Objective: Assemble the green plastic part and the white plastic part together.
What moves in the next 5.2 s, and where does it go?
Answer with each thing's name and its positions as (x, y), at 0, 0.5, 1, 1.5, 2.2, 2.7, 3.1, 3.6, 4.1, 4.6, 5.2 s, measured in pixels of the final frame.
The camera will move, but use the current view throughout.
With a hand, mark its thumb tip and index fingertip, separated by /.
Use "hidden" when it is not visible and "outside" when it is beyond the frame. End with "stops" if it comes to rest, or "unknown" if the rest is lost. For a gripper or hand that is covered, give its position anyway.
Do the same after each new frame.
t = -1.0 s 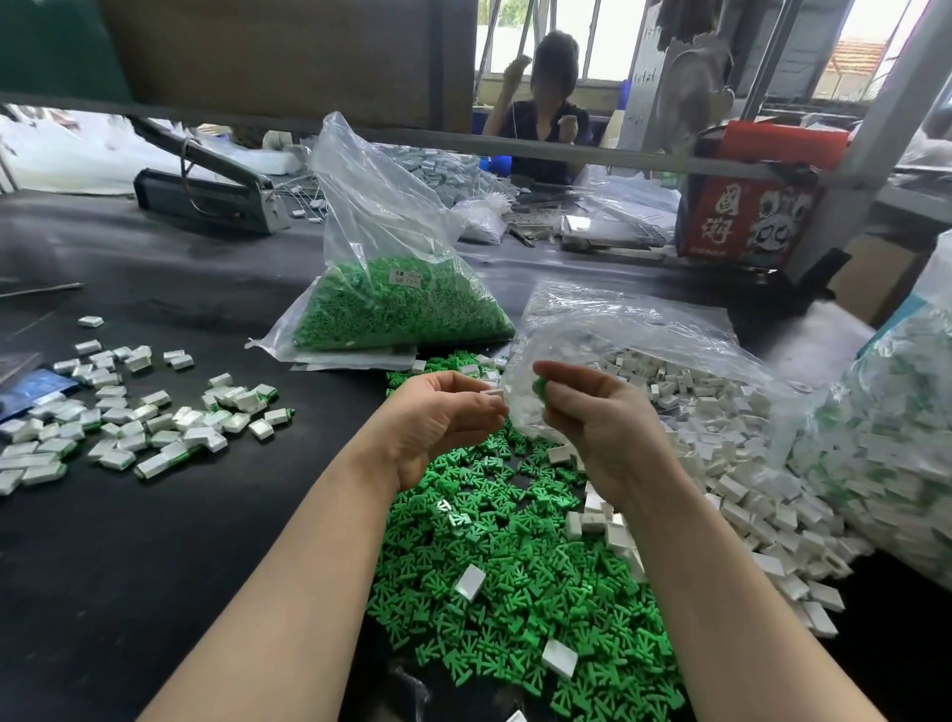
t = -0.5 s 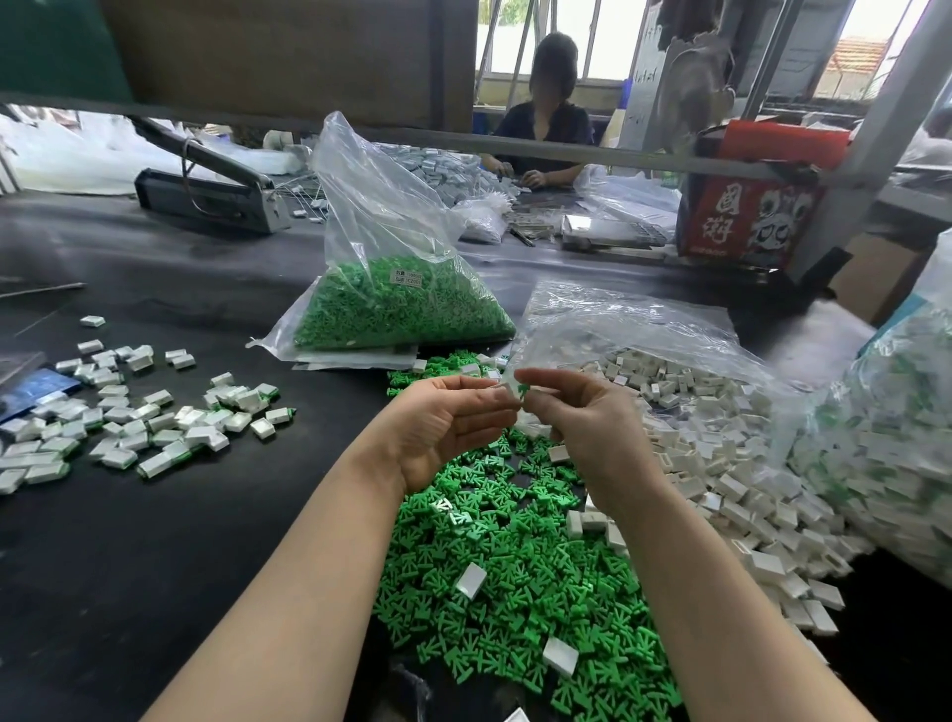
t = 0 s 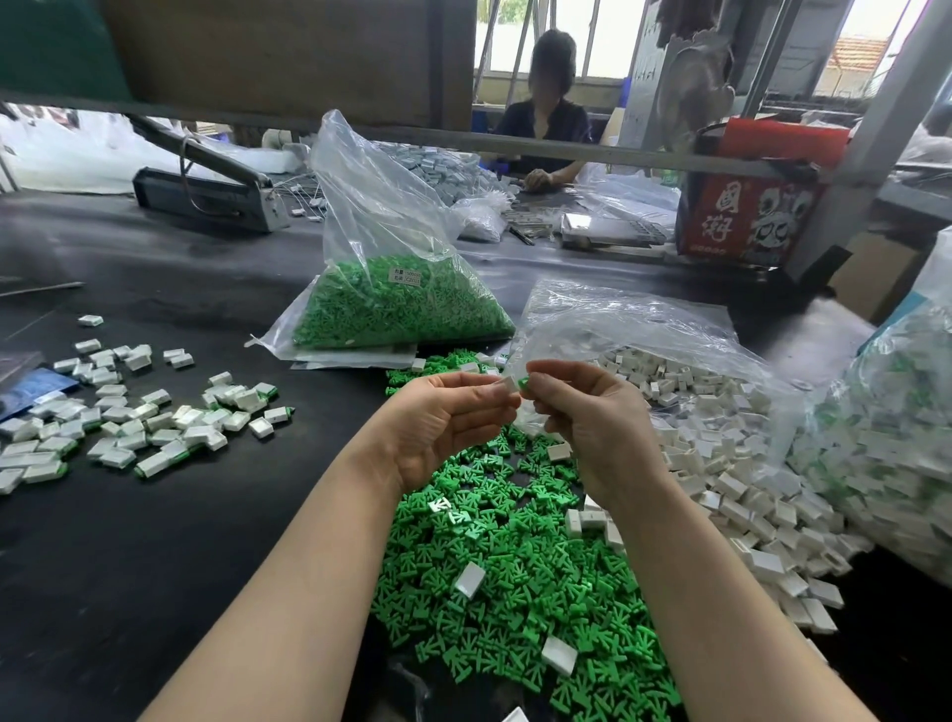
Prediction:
small green plastic clip: (524, 384) (518, 387) (513, 397) (517, 424) (524, 396) (515, 400) (514, 396) (516, 395) (511, 416) stops
small white plastic housing: (509, 384) (502, 383) (499, 391) (508, 424) (512, 397) (506, 399) (505, 393) (507, 393) (502, 411) (502, 413) hidden
left hand: (507, 392)/(510, 384) (504, 388)/(503, 381) (509, 403)/(505, 396) (513, 433)/(519, 427) (514, 407)/(523, 394) (508, 404)/(505, 409) (512, 387)/(500, 432) (509, 390)/(491, 422) (506, 401)/(481, 434) (508, 409)/(492, 450) (508, 400)/(481, 436)
right hand: (529, 383)/(528, 369) (525, 385)/(514, 376) (514, 396)/(524, 377) (516, 422)/(522, 396) (528, 380)/(495, 414) (518, 391)/(515, 431) (519, 389)/(527, 430) (522, 381)/(529, 428) (509, 403)/(520, 440) stops

